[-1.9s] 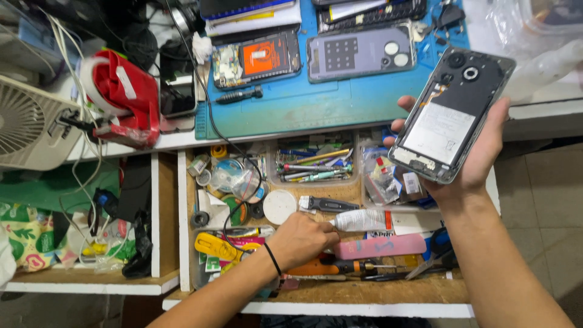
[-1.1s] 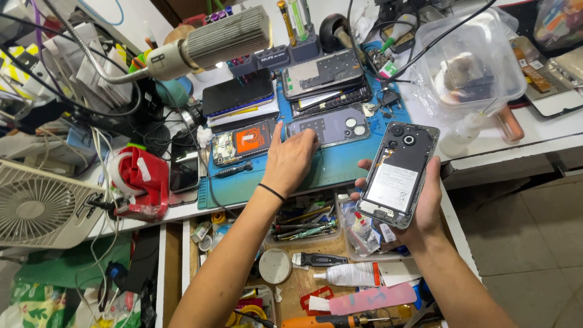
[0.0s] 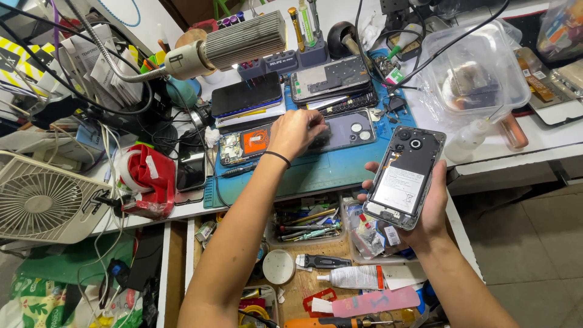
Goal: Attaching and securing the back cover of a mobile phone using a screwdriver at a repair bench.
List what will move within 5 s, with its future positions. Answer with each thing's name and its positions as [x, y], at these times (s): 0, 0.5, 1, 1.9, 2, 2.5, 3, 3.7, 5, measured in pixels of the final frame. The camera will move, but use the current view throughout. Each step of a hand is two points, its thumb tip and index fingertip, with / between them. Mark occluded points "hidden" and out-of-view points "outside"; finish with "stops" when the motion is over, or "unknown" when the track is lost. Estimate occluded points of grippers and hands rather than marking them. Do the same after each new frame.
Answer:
smartphone with exposed battery: [404, 176] [407, 175] [393, 178] [383, 177] [368, 186] [337, 210] [338, 214] [339, 215] [334, 216]
small black screwdriver: [238, 170] [238, 170] [238, 170] [238, 170] [238, 170] [237, 164] [291, 183] hidden hidden
left hand: [320, 128]/[320, 126] [320, 140]/[312, 141] [317, 274]/[328, 268] [258, 187]/[263, 181] [236, 174]/[239, 164] [241, 170]/[240, 160] [299, 190]/[287, 168] [325, 181]/[316, 177] [336, 192]/[327, 158]
right hand: [446, 159]/[384, 150] [446, 159]/[388, 149] [425, 169]/[373, 161] [410, 164]/[367, 154] [393, 168]/[356, 162] [332, 215]/[331, 187] [335, 213]/[328, 215] [338, 209]/[331, 209] [332, 202]/[335, 162]

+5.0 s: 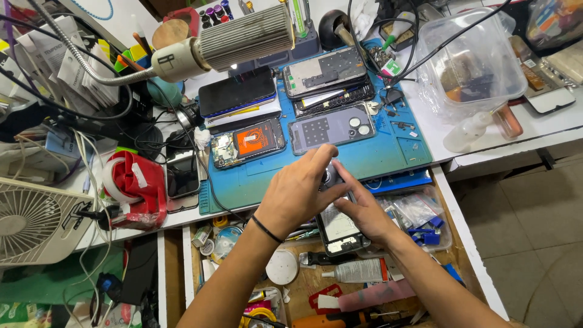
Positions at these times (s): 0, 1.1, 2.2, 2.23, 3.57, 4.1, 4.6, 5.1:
smartphone with exposed battery: [341, 214] [334, 209] [330, 207] stops
small black screwdriver: hidden hidden [280, 168] [280, 168] [290, 159] stops
left hand: [346, 191]/[334, 157] [317, 176]/[321, 155] [292, 166]/[290, 151] [292, 166]/[290, 151] [299, 168]/[288, 143] [304, 168]/[292, 138] [300, 169]/[292, 139] [298, 165]/[289, 138]
right hand: [338, 200]/[338, 158] [334, 188]/[325, 167] [328, 191]/[328, 206] [328, 190]/[328, 206] [328, 191]/[328, 204] [332, 189]/[332, 202] [331, 189]/[332, 203] [327, 191]/[328, 205]

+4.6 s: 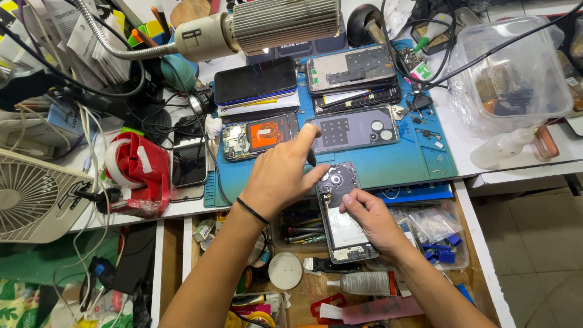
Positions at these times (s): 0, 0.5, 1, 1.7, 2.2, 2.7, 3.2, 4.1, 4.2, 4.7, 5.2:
small black screwdriver: [312, 158] [311, 157] [307, 153] [292, 156] [318, 163] hidden hidden [324, 153] [309, 159] [326, 178] [324, 162]
left hand: [321, 170]/[316, 138] [318, 165]/[312, 135] [309, 158]/[307, 135] [297, 164]/[296, 139] [318, 170]/[327, 146] [328, 163]/[323, 147] [342, 159]/[325, 140] [322, 161]/[329, 143] [321, 161]/[320, 145] [336, 191]/[338, 171] [331, 167]/[333, 152]

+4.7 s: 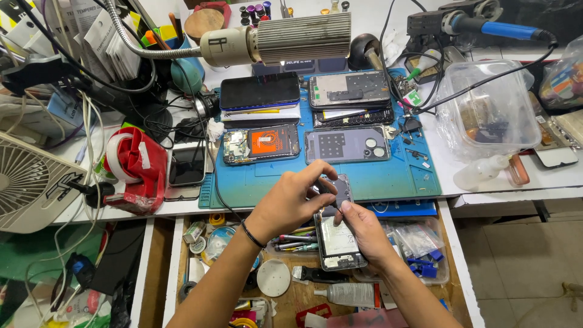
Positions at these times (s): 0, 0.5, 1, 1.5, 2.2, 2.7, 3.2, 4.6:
small black screwdriver: [323, 185] [322, 170] hidden hidden hidden hidden [335, 172] [333, 165]
left hand: [332, 198]/[335, 179] [328, 176]/[331, 162] [323, 184]/[352, 169] [350, 176]/[332, 153] [341, 177]/[338, 152] [343, 176]/[330, 156] [340, 179]/[340, 159] [335, 171]/[343, 156]

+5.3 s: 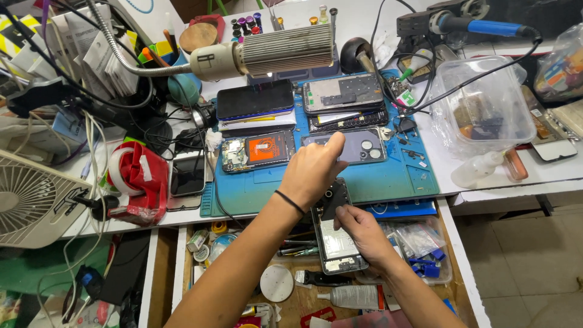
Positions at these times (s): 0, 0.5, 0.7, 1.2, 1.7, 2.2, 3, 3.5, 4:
smartphone with exposed battery: [338, 227] [338, 231] [338, 227] [337, 230] [339, 229] [338, 226] [339, 231] [340, 244] [339, 243]
small black screwdriver: hidden hidden hidden [335, 170] [335, 167] [321, 163] [338, 185] hidden hidden
left hand: [344, 165]/[331, 150] [362, 173]/[342, 156] [357, 176]/[344, 141] [348, 176]/[332, 152] [341, 176]/[338, 149] [324, 170]/[333, 147] [342, 193]/[353, 172] [340, 203]/[361, 186] [358, 188]/[352, 169]

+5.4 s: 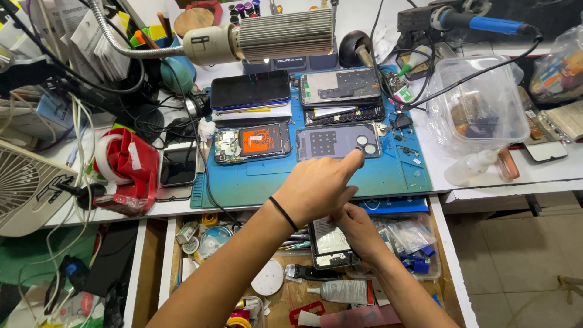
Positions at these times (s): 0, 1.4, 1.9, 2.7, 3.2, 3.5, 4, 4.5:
small black screwdriver: hidden [314, 185] [308, 163] [317, 167] [327, 168] [329, 171] [327, 170] [319, 157]
left hand: [351, 190]/[350, 171] [319, 194]/[326, 177] [314, 169]/[319, 151] [321, 172]/[329, 158] [342, 168]/[325, 159] [340, 184]/[337, 155] [335, 184]/[332, 157] [325, 165]/[333, 144]

